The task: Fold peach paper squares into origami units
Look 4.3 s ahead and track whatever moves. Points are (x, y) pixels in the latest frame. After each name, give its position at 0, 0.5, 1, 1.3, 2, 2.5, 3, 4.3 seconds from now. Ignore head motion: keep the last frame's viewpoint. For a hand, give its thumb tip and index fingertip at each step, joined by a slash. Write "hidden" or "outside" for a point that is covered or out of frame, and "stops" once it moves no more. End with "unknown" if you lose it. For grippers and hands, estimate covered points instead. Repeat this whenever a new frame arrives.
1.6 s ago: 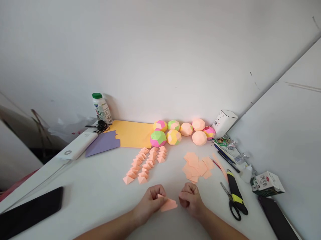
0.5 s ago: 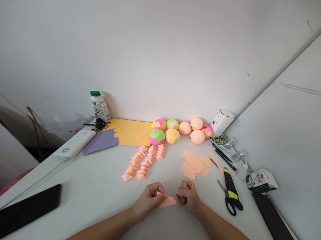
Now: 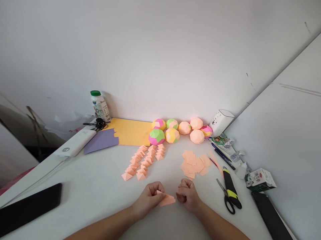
partly folded peach paper square: (167, 199) (167, 199) (166, 198) (166, 198) (170, 198) (167, 194) (167, 193) (166, 186)
left hand: (168, 194)/(160, 196) (168, 194)/(160, 196) (171, 193)/(163, 196) (170, 194)/(163, 197) (167, 188)/(161, 192) (166, 185)/(163, 184) (165, 184)/(164, 181) (164, 187)/(169, 178)
right hand: (177, 192)/(189, 190) (177, 191)/(188, 190) (170, 195)/(173, 195) (167, 196)/(173, 201) (172, 196)/(180, 200) (169, 194)/(174, 199) (170, 189)/(171, 193) (168, 189)/(169, 194)

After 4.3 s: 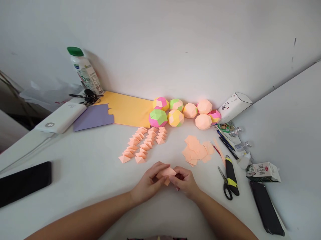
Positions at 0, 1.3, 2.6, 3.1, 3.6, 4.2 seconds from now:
left hand: (166, 176)/(171, 166) (170, 179)/(176, 176) (170, 178)/(177, 183) (171, 179)/(175, 185) (170, 179)/(172, 187) (170, 177)/(173, 180)
right hand: (170, 177)/(170, 180) (173, 175)/(174, 177) (173, 175)/(173, 176) (174, 174)/(174, 175) stops

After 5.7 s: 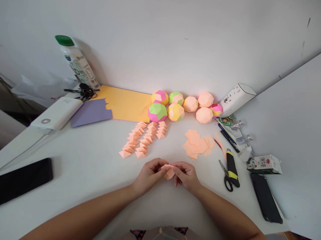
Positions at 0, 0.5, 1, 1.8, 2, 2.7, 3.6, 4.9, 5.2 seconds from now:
left hand: (169, 166)/(169, 168) (169, 166)/(167, 171) (170, 169)/(167, 174) (168, 168)/(166, 174) (168, 169)/(165, 174) (170, 171)/(167, 175) (166, 162)/(163, 167) (169, 170)/(171, 163) (170, 171)/(171, 165)
right hand: (174, 168)/(170, 167) (173, 168)/(170, 168) (172, 172)/(168, 171) (173, 170)/(170, 170) (173, 169)/(173, 172) (172, 171)/(173, 173) (182, 162)/(178, 166) (175, 167)/(177, 175) (174, 169)/(176, 177)

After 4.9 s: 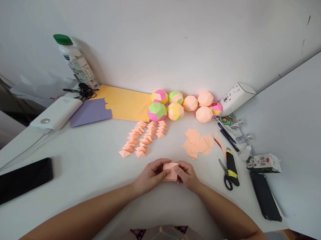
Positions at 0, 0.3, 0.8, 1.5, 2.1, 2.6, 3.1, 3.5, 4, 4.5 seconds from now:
partly folded peach paper square: (171, 171) (171, 171) (169, 171) (169, 166) (172, 171) (173, 168) (172, 154) (170, 152) (170, 152) (171, 155)
left hand: (169, 169)/(170, 162) (170, 170)/(171, 164) (168, 168)/(170, 163) (170, 168)/(166, 167) (170, 170)/(167, 169) (171, 169)/(172, 162) (172, 156)/(173, 148) (170, 154)/(170, 146) (170, 154)/(171, 147) (172, 155)/(175, 155)
right hand: (175, 166)/(177, 174) (174, 168)/(176, 176) (173, 169)/(173, 176) (175, 166)/(177, 168) (172, 171)/(175, 173) (173, 166)/(174, 169) (172, 152)/(174, 154) (173, 153)/(176, 156) stops

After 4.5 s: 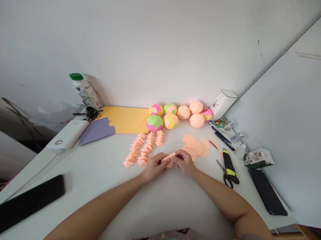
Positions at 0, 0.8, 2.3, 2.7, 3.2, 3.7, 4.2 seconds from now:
left hand: (170, 159)/(173, 159) (170, 158)/(171, 164) (170, 160)/(164, 168) (169, 160)/(163, 168) (169, 158)/(168, 161) stops
right hand: (172, 157)/(175, 158) (173, 155)/(173, 156) (173, 156)/(174, 157) (175, 152)/(175, 156) (174, 153)/(173, 156) (172, 156)/(172, 158) (171, 157)/(169, 157)

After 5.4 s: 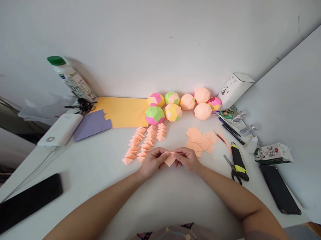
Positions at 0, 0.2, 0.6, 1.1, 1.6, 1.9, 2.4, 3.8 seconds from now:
right hand: (175, 154)/(171, 155) (175, 154)/(172, 155) (174, 154)/(172, 155) (174, 155)/(171, 156) (174, 155)/(173, 157) (174, 156)/(174, 158) (176, 155)/(177, 157) (177, 154)/(179, 157)

